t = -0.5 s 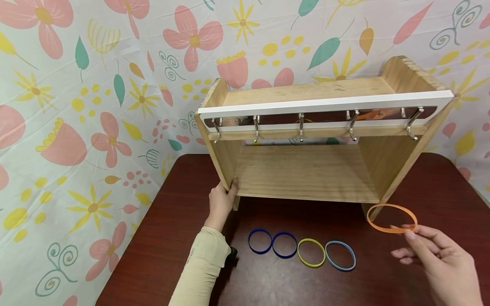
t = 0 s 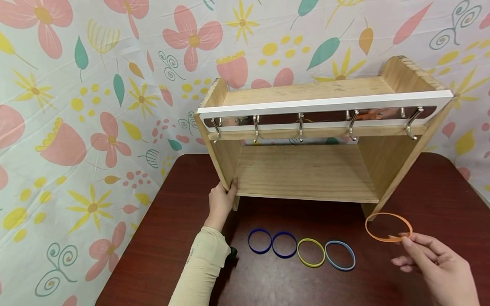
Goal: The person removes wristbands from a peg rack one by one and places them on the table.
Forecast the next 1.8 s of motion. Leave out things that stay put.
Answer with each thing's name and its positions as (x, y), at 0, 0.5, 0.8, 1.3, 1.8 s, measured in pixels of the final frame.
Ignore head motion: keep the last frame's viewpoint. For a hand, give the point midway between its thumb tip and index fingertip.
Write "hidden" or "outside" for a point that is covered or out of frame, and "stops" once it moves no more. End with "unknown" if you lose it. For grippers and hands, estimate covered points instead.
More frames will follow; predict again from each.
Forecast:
orange wristband: (389, 228) (385, 234) (383, 239) (376, 251) (373, 257)
right hand: (411, 240) (405, 247) (402, 251) (396, 259) (394, 266)

